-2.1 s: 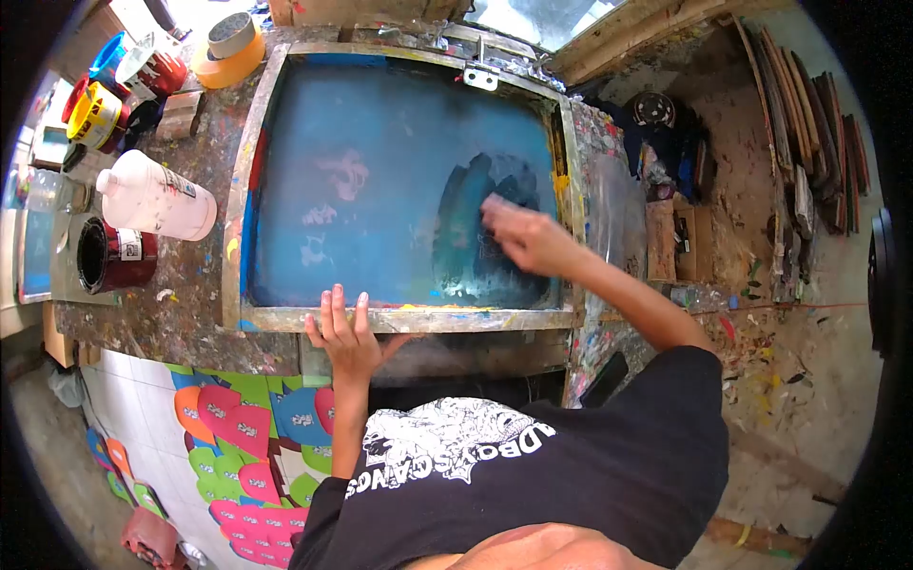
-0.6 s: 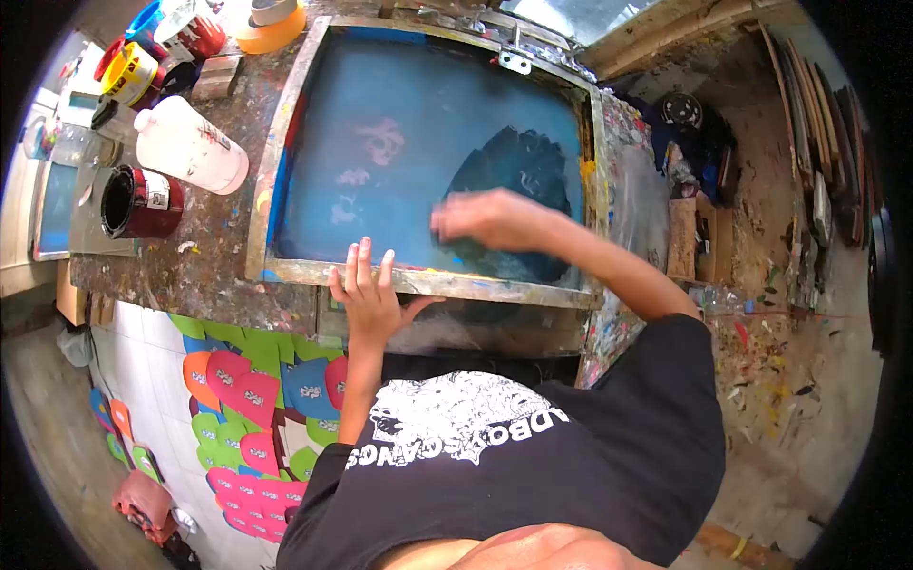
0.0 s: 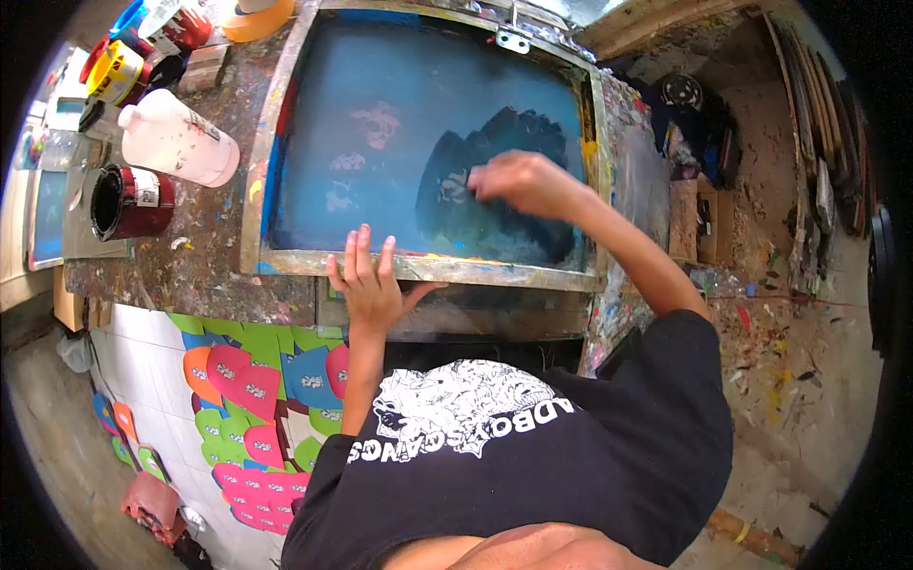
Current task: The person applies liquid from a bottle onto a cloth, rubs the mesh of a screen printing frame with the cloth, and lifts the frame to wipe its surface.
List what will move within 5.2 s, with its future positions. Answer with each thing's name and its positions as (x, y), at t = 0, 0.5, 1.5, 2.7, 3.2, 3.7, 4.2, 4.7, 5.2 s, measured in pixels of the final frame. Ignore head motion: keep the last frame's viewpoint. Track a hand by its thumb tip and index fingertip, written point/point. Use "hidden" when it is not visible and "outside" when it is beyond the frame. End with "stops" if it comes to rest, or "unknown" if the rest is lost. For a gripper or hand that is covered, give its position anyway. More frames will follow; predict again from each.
small black rag: (472, 182) (469, 249) (478, 250) (462, 240) (509, 255) (542, 196) (562, 247) (533, 206) (547, 161)
right hand: (497, 218)/(481, 225) (476, 254)/(459, 243) (475, 254)/(467, 250) (460, 246)/(454, 240) (513, 248)/(504, 245) (555, 199)/(537, 190) (571, 244)/(557, 240) (545, 213)/(530, 201) (535, 177)/(544, 161)

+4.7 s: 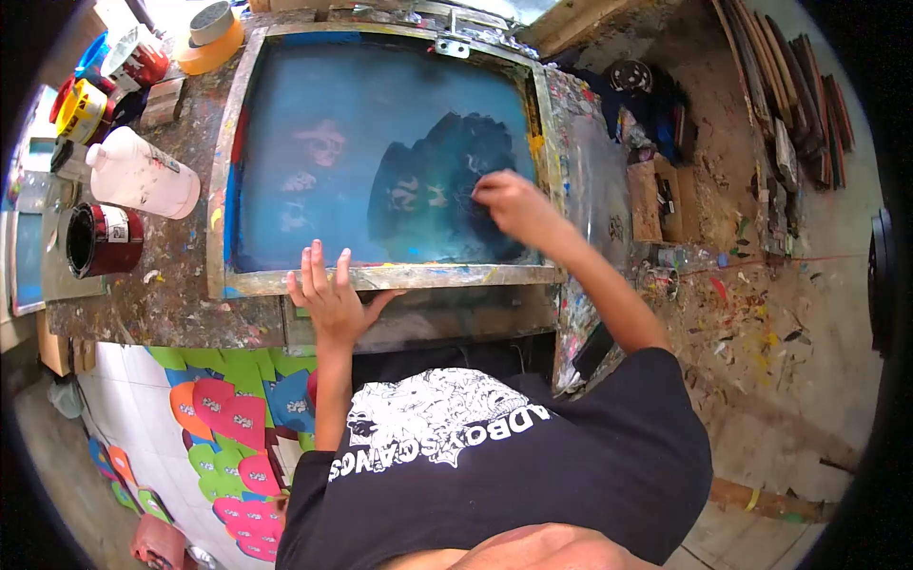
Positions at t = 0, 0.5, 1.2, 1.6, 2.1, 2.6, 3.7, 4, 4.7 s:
wooden screen printing frame with blue mesh: hidden hidden (386, 154) (396, 160) (396, 159) (395, 158) (396, 160) (404, 162) (407, 164)
small black rag: (481, 201) (491, 155) (456, 154) (474, 172) (449, 219) (439, 164) (466, 203) (498, 220) (519, 197)
right hand: (494, 206)/(478, 197) (480, 172)/(488, 156) (462, 182)/(453, 160) (498, 188)/(477, 179) (480, 239)/(451, 234) (456, 172)/(437, 161) (488, 204)/(467, 202) (513, 222)/(498, 217) (530, 209)/(518, 203)

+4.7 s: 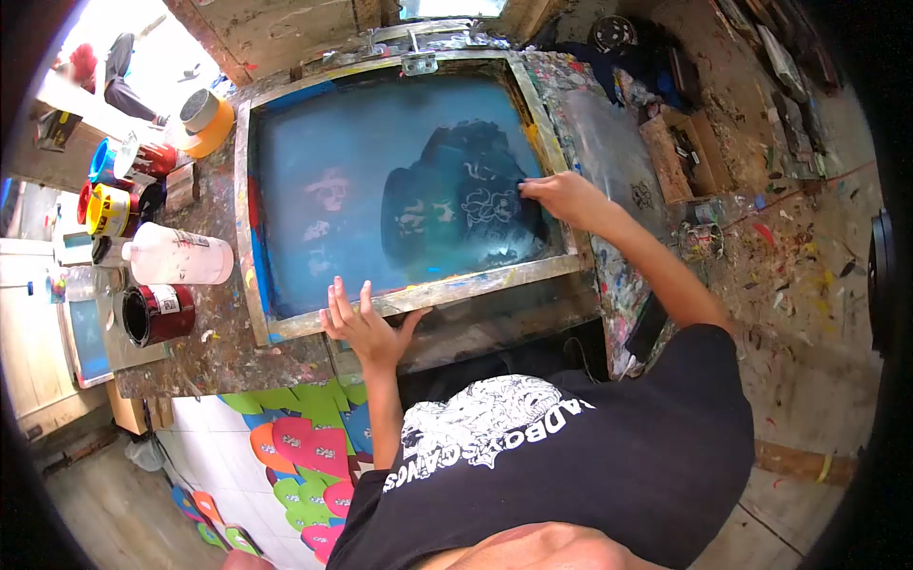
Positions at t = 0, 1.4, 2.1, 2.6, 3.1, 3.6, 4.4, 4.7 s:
wooden screen printing frame with blue mesh: (402, 191) (399, 184) (354, 185) (355, 177) (407, 174) (420, 172) stops
small black rag: (525, 191) (464, 131) (295, 161) hidden hidden hidden hidden hidden
right hand: (539, 200)/(526, 198) (474, 153)/(465, 149) (328, 176)/(314, 173) (164, 47)/(150, 43) (563, 52)/(566, 50) (646, 59)/(650, 51) (649, 34)/(649, 38) (630, 11)/(633, 17)

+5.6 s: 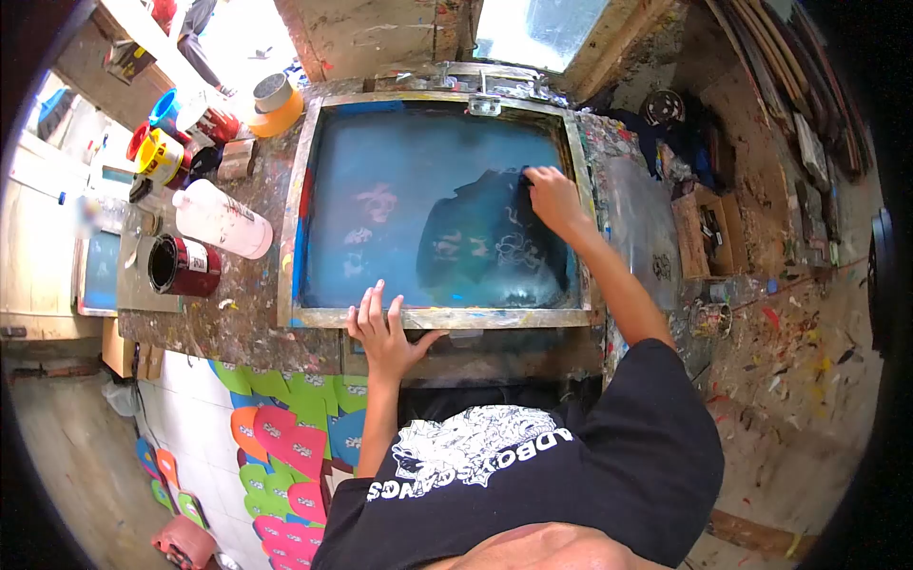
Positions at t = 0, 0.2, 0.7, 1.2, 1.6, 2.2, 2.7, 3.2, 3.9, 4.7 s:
navy blue cloth: (526, 178) (531, 180) (511, 167) (430, 271) (431, 237) (466, 256) (496, 250) (535, 224) (547, 261) (532, 244)
right hand: (532, 184)/(529, 170) (543, 201)/(531, 177) (530, 182)/(508, 170) (463, 250)/(439, 253) (463, 242)/(438, 250) (501, 261)/(477, 269) (526, 260)/(506, 260) (560, 236)/(541, 232) (560, 276)/(548, 270) (542, 263)/(529, 242)

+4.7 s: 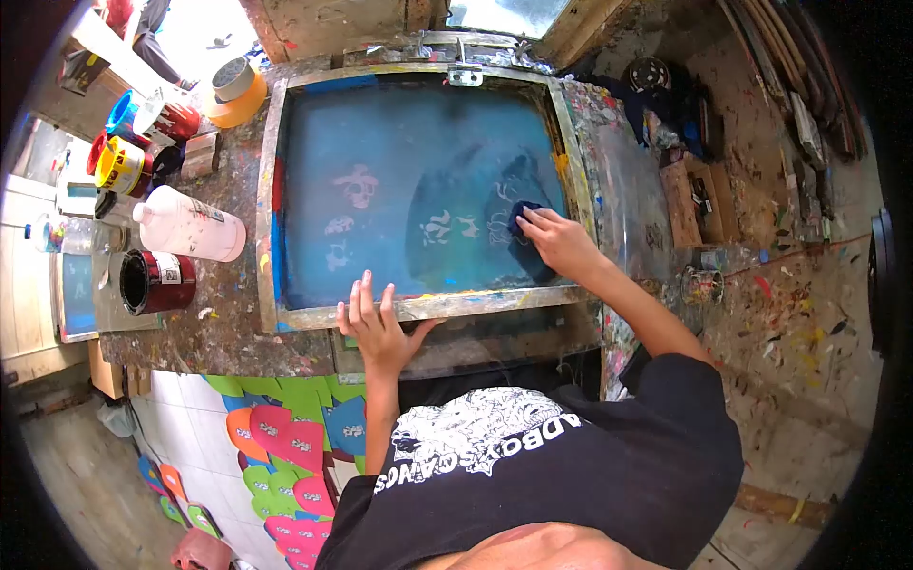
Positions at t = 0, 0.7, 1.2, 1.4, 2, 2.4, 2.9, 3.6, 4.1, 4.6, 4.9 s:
wooden screen printing frame with blue mesh: (424, 192) (426, 194) (424, 196) (422, 192) (419, 192) (419, 191) (421, 192) (418, 197) (418, 196) (433, 202) (444, 206)
navy blue cloth: (524, 219) (518, 171) (485, 203) (486, 255) (477, 185) (452, 184) (465, 174) (419, 254) (503, 205) (499, 198) (532, 184)
right hand: (535, 239)/(520, 218) (533, 191)/(512, 179) (506, 192)/(492, 186) (489, 242)/(475, 239) (481, 203)/(482, 188) (460, 167)/(451, 156) (484, 184)/(470, 169) (432, 219)/(412, 217) (512, 207)/(500, 201) (506, 202)/(508, 204) (540, 188)/(538, 185)

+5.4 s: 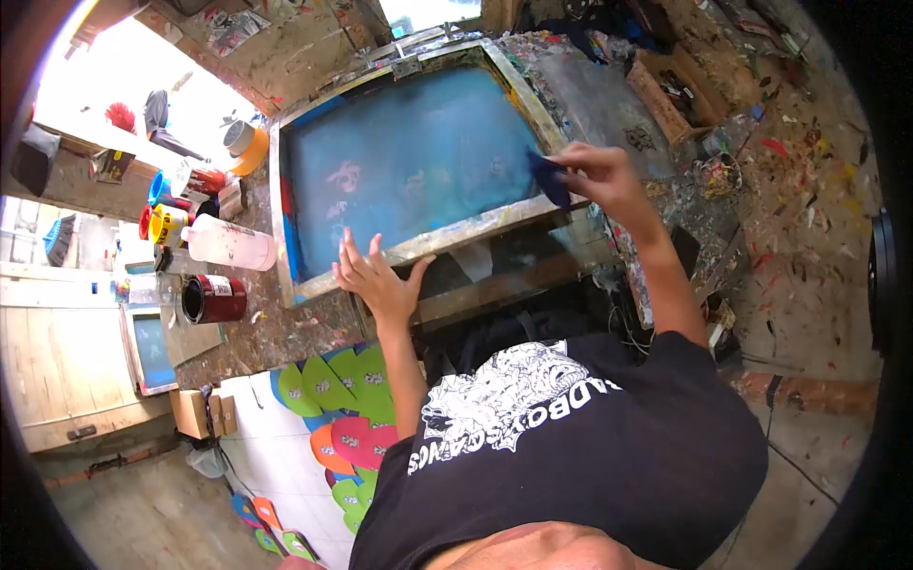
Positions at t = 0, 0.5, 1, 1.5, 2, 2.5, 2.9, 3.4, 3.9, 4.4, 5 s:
wooden screen printing frame with blue mesh: (414, 164) (385, 43) (348, 1) outside outside outside (319, 1) (401, 141) (408, 154) (411, 160) (409, 168)
navy blue cloth: (549, 178) (513, 187) (436, 186) outside outside outside (437, 30) (536, 155) (485, 135) (531, 181) (467, 177)
left hand: (429, 254)/(377, 238) (298, 41)/(255, 54) outside outside outside outside outside (378, 222)/(355, 221) (387, 248)/(374, 247) (384, 250)/(374, 251) (389, 256)/(378, 254)
right hand: (553, 188)/(540, 172) (524, 183)/(514, 171) (448, 196)/(432, 180) outside outside outside (394, 149)/(375, 146) (558, 170)/(537, 158) (497, 135)/(484, 133) (547, 177)/(532, 178) (490, 170)/(473, 173)

